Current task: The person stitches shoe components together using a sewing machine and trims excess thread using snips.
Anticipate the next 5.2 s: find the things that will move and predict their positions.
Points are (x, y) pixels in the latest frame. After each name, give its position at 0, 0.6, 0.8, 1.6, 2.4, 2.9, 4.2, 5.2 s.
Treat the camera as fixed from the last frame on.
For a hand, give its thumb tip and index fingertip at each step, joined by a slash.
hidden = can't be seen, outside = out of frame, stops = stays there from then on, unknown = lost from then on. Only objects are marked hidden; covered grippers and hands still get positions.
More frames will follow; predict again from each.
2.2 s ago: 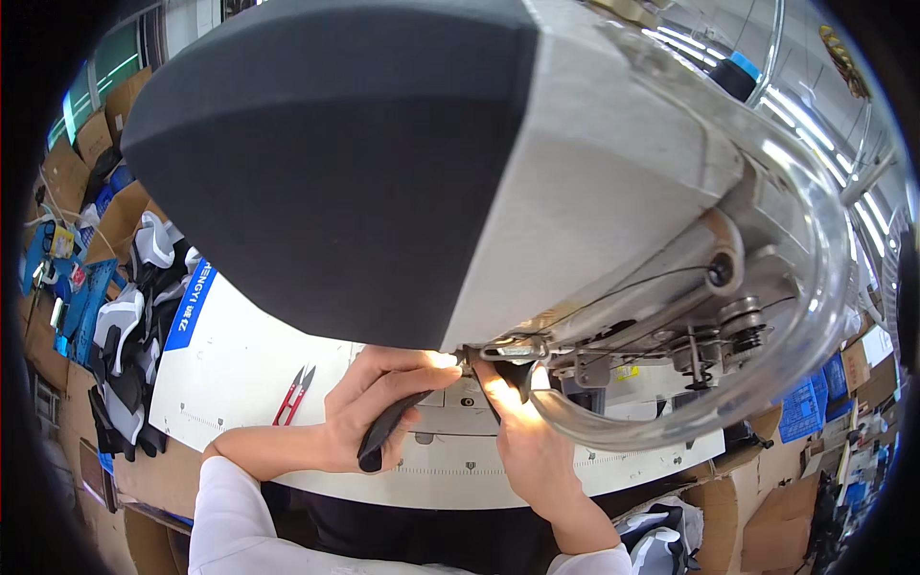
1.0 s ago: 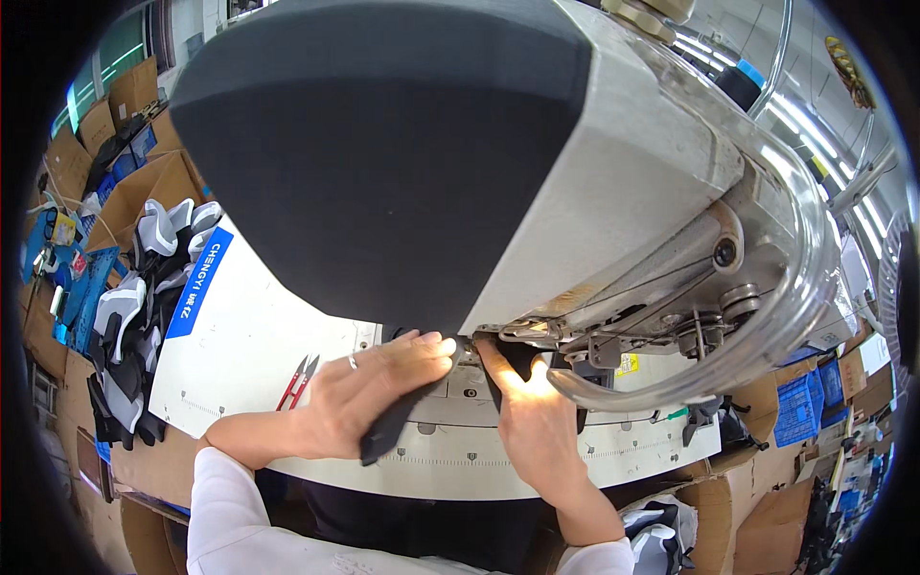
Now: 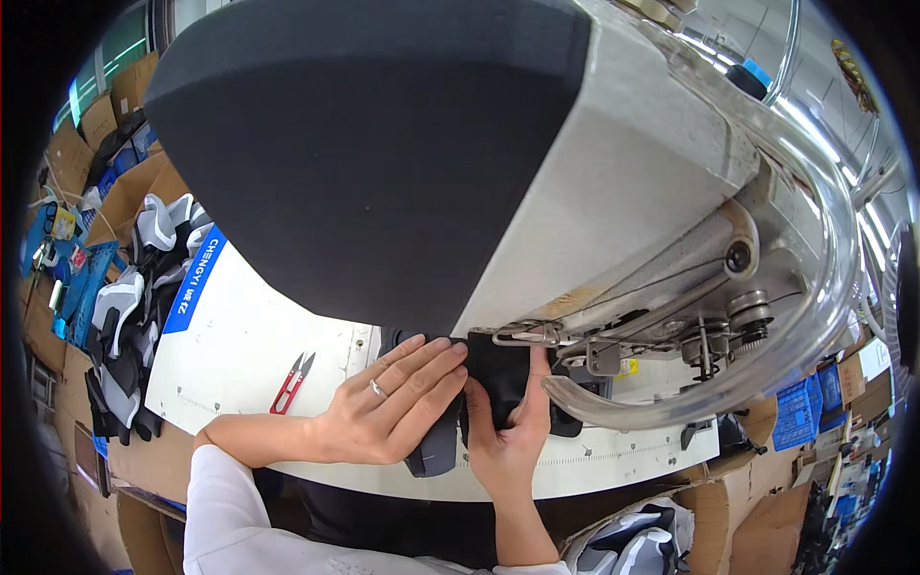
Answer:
black and grey shoe upper: (477, 381) (480, 380) (472, 374) (479, 384) (490, 357) (483, 355) (459, 337) (276, 401)
left hand: (435, 399)/(450, 368) (434, 407)/(455, 380) (428, 404)/(449, 382) (430, 395)/(446, 379) (451, 391)/(454, 375) (432, 378)/(447, 361) (427, 351)/(442, 335) (241, 384)/(240, 339)
right hand: (472, 393)/(526, 336) (476, 390)/(530, 340) (469, 391)/(525, 339) (481, 366)/(512, 340) (487, 365)/(509, 339) (490, 382)/(522, 346) (489, 370)/(502, 357) (413, 451)/(423, 444)

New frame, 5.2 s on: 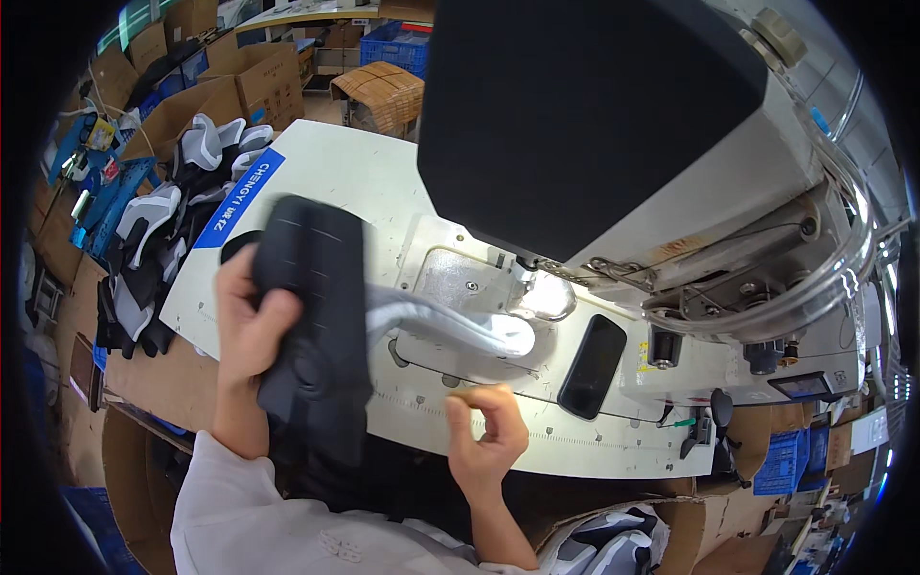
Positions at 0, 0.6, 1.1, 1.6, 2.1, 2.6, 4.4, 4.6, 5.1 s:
black and grey shoe upper: (323, 323) (313, 341) (334, 301) (392, 337) (391, 323) (397, 344) (467, 376) stops
left hand: (293, 296)/(296, 254) (182, 404)/(214, 346) (256, 324)/(287, 301) (297, 298)/(325, 313) (288, 302)/(333, 342) (270, 311)/(290, 351) (473, 321)/(462, 326) (475, 317)/(463, 323) (477, 310)/(462, 315)
right hand: (447, 402)/(458, 397) (358, 416)/(323, 410) (425, 380)/(456, 329) (509, 347)/(498, 346) (437, 390)/(437, 378) (501, 360)/(514, 360) (536, 355)/(545, 333) (537, 352)/(543, 331) (537, 345)/(542, 327)

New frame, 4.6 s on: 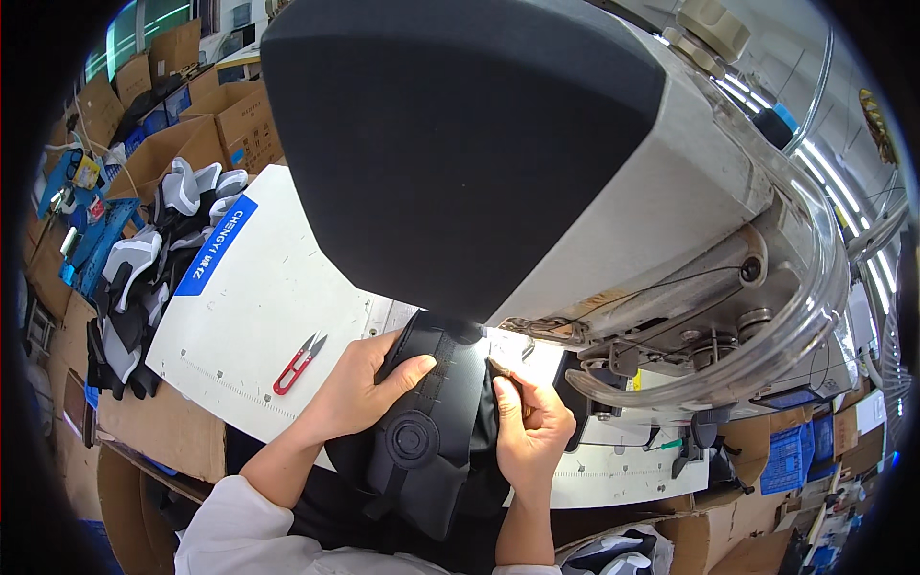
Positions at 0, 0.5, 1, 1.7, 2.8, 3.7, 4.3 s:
black and grey shoe upper: (431, 417) (430, 414) (426, 412) (440, 386) (457, 382) (460, 388) (478, 398)
left hand: (431, 362)/(424, 367) (432, 356)/(422, 360) (428, 348)/(423, 349) (421, 495)/(451, 451) (444, 472)/(469, 413) (416, 424)/(468, 401) (420, 414)/(469, 392)
right hand: (502, 390)/(507, 369) (501, 383)/(506, 365) (497, 386)/(505, 364) (507, 414)/(499, 401) (514, 393)/(513, 378) (529, 384)/(512, 375) (535, 375)/(539, 345)

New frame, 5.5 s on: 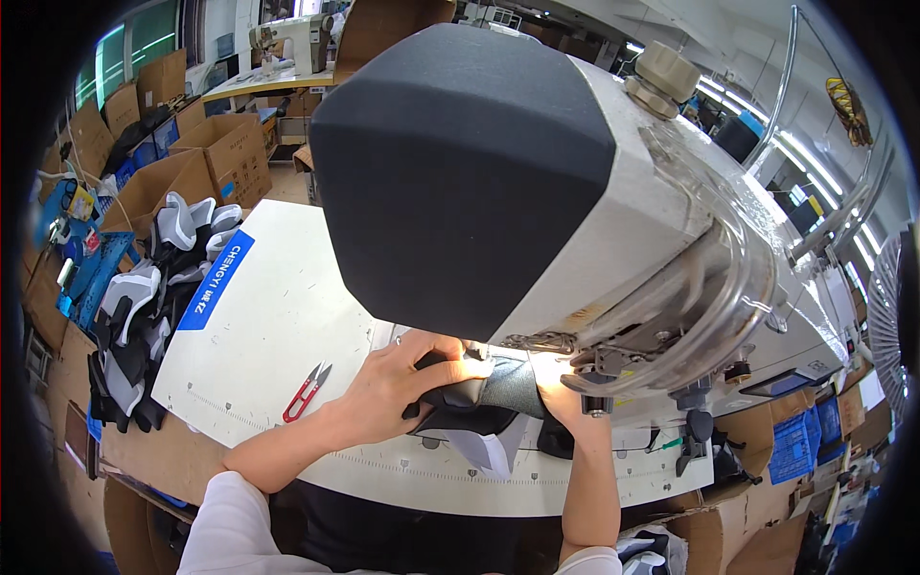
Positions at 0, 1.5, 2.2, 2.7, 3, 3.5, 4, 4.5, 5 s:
black and grey shoe upper: (489, 400) (432, 430) (385, 417) (401, 446) (397, 448) (398, 447) (399, 447) (396, 453) (406, 447)
left hand: (428, 402)/(469, 375) (393, 432)/(410, 390) (357, 364)/(366, 352) (336, 369)/(361, 364) (330, 374)/(363, 360) (331, 405)/(340, 360) (313, 403)/(331, 363) (365, 396)/(327, 368) (383, 419)/(373, 384)
right hand: (540, 371)/(544, 363) (461, 425)/(479, 404) (535, 419)/(545, 407) outside outside (407, 440)/(413, 413) (449, 418)/(424, 406) (433, 415)/(404, 405) (449, 416)/(430, 406)

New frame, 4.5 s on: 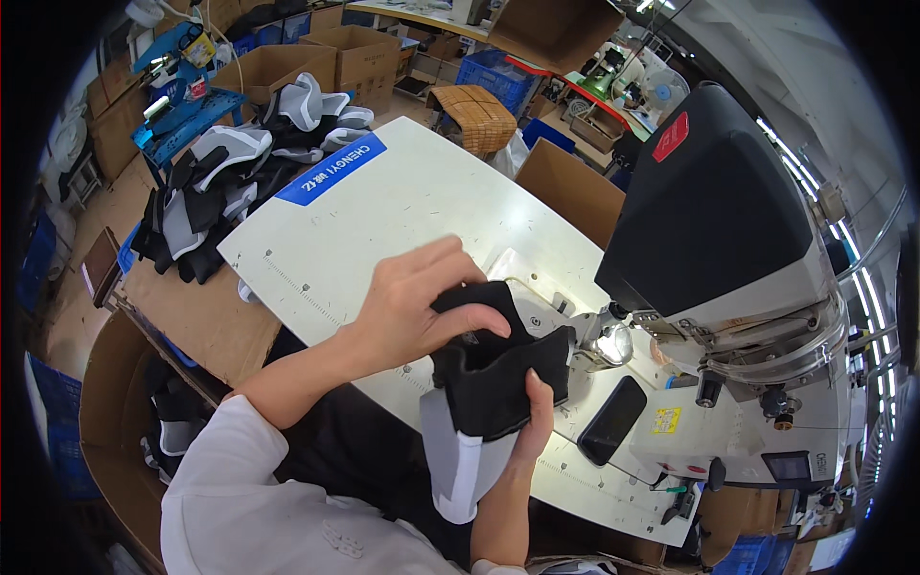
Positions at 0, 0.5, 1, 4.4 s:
black and grey shoe upper: (489, 391) (495, 390) (513, 379) (544, 252)
left hand: (504, 326)/(473, 287) (506, 354)/(504, 319) (476, 369)/(495, 342) (531, 224)/(564, 181)
right hand: (528, 371)/(501, 352) (537, 378)/(518, 362) (386, 489)/(401, 424) (635, 368)/(619, 367)

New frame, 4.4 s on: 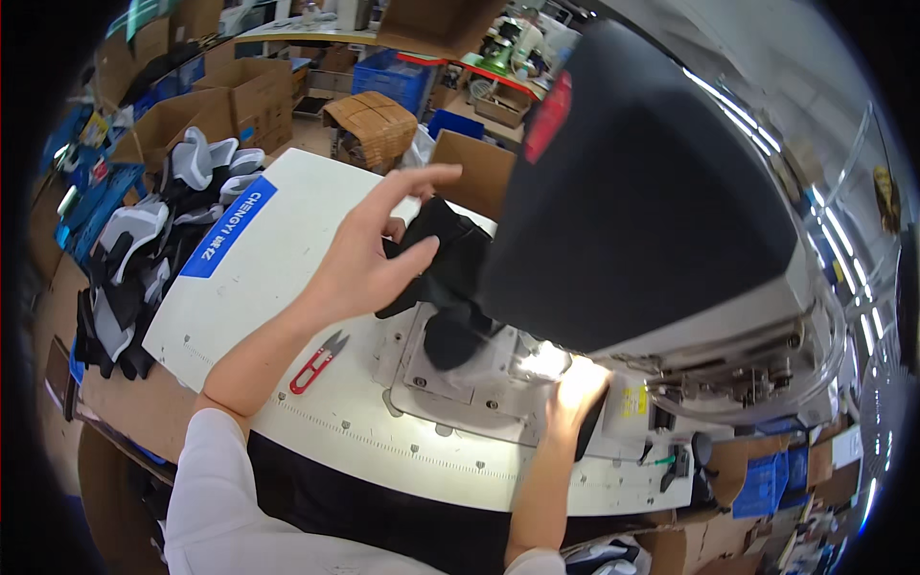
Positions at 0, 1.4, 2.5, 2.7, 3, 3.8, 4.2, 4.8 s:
black and grey shoe upper: (448, 280) (464, 440) (446, 424) (449, 423) (483, 431) (434, 423) (440, 424) (424, 430)
red thread snips: (319, 362) hidden hidden hidden hidden (332, 410) (380, 379) hidden
left hand: (428, 251)/(454, 190) (490, 318)/(499, 310) (479, 312)/(487, 282) (483, 305)/(488, 275) (487, 294)/(493, 282) (330, 413)/(329, 395) (386, 386)/(374, 372) (346, 385)/(337, 342)
right hand: (591, 364)/(573, 368) (511, 388)/(507, 391) (511, 382)/(499, 389) (514, 386)/(506, 383) (541, 418)/(527, 398) (402, 449)/(399, 438) (401, 448)/(399, 437) (390, 458)/(392, 451)

